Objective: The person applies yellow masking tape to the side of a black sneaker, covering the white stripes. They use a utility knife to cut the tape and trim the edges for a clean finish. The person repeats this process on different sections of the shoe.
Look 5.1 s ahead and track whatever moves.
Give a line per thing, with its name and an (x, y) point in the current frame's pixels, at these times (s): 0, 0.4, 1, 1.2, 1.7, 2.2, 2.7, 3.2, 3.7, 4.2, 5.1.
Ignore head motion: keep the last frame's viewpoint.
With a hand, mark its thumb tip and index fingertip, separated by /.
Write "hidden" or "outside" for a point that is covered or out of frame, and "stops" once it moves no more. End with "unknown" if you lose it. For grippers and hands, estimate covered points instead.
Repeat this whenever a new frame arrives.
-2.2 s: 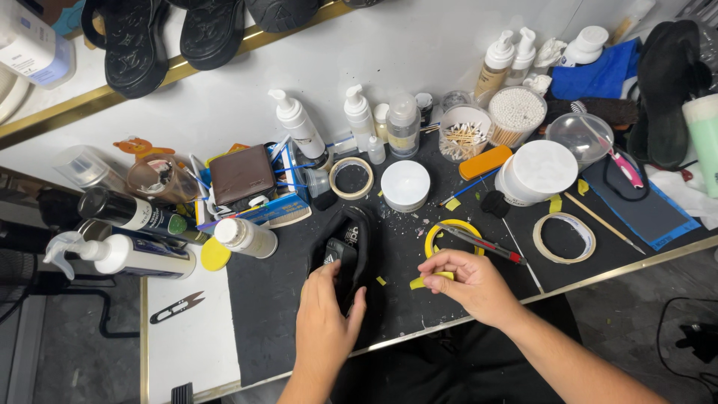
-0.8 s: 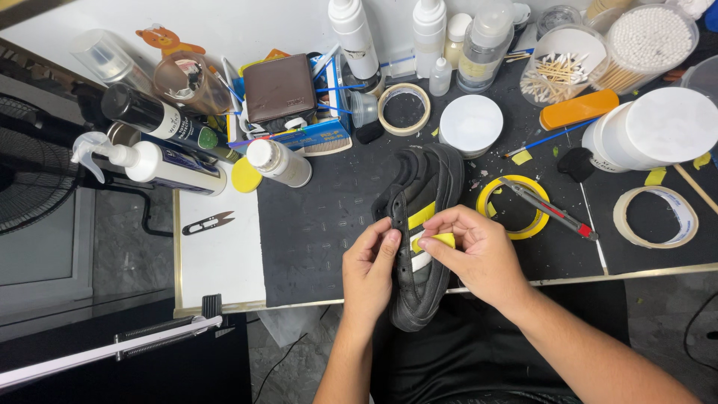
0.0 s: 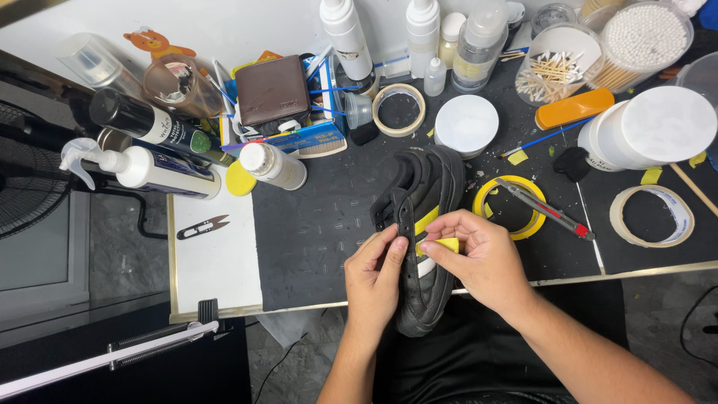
black sneaker with stripes: (424, 232) (425, 233) (424, 233) (423, 232) (418, 226) (416, 227) (415, 228) (413, 229) (410, 228) (405, 228) (401, 232)
strip of yellow masking tape: (439, 246) (439, 246) (440, 249) (425, 249) (409, 244) (413, 246) (415, 248) (413, 249) (409, 249) (407, 243) (397, 252)
left hand: (403, 240)/(402, 224) (406, 240)/(404, 224) (408, 241)/(405, 225) (398, 241)/(397, 228) (383, 245)/(379, 236) (396, 250)/(388, 247) (399, 255)/(390, 255) (398, 257)/(390, 259) (394, 254)/(383, 259) (392, 244)/(366, 252) (378, 256)/(358, 265)

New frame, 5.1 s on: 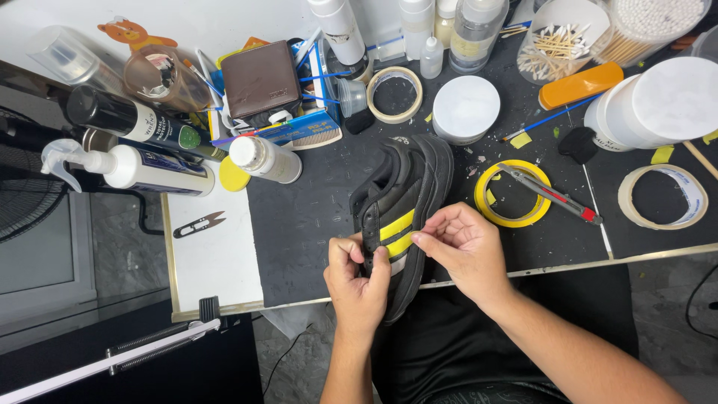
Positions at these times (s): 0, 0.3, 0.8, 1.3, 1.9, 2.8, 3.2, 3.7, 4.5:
strip of yellow masking tape: (401, 244) (402, 247) (404, 247) (399, 245) (400, 242) (386, 225) (388, 213) (391, 220) (389, 222)
left hand: (380, 248)/(360, 258) (383, 250)/(363, 264) (385, 252)/(364, 267) (381, 249)/(360, 262) (383, 245)/(361, 253) (368, 214)/(346, 204) (352, 198)/(355, 189) (369, 218)/(358, 201) (360, 211)/(360, 206)
right hand: (420, 237)/(429, 225) (421, 239)/(430, 228) (420, 239)/(432, 224) (417, 235)/(432, 223) (416, 234)/(429, 223) (414, 258)/(400, 242) (415, 252)/(399, 227) (410, 252)/(390, 230) (420, 257)/(402, 238)

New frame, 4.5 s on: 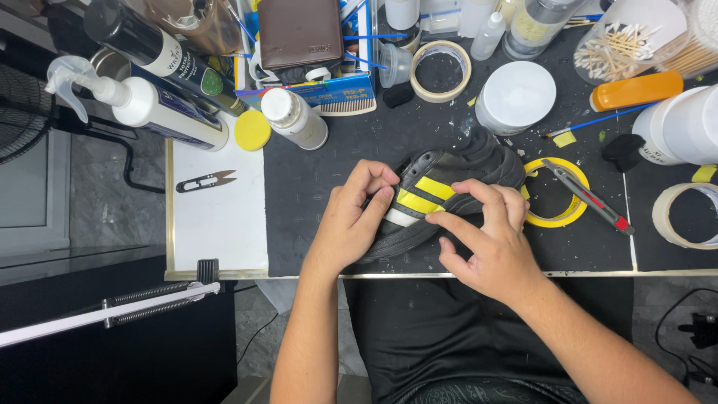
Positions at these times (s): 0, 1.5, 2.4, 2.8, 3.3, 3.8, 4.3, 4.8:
black sneaker with stripes: (431, 198) (432, 200) (442, 191) (440, 191) (435, 198) (424, 207) stops
gray and red utility knife: (589, 198) (589, 198) (589, 198) (587, 190) (511, 202) (469, 196) (475, 183) (475, 183)
left hand: (392, 188)/(392, 181) (400, 204)/(392, 179) (422, 205)/(398, 144) (424, 203)/(402, 162) (409, 190)/(405, 167) (403, 178)/(405, 167) stops
right hand: (445, 243)/(432, 222) (447, 241)/(437, 219) (562, 223)/(576, 195) (593, 207)/(592, 180) (512, 218)/(502, 182) (464, 207)/(448, 191) (452, 206)/(440, 197) (453, 207)/(439, 196)

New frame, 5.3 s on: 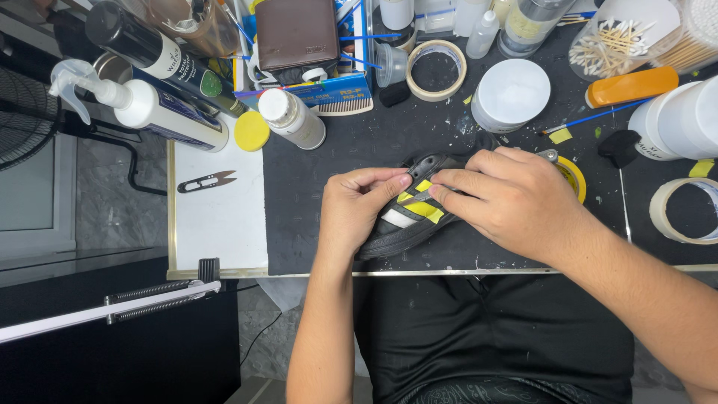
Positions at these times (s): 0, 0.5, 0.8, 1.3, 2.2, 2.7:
gray and red utility knife: (475, 180) (481, 177) (487, 177) (483, 187) (478, 201) (485, 207)
left hand: (406, 180)/(406, 170) (407, 181)/(406, 171) (406, 181)/(406, 171) (396, 177)/(397, 174) (384, 192)/(381, 192) (418, 213)/(375, 187)
right hand: (452, 202)/(438, 188) (450, 199)/(442, 189) (457, 202)/(447, 193) (466, 199)/(457, 186) (470, 204)/(468, 191) (479, 212)/(471, 197)

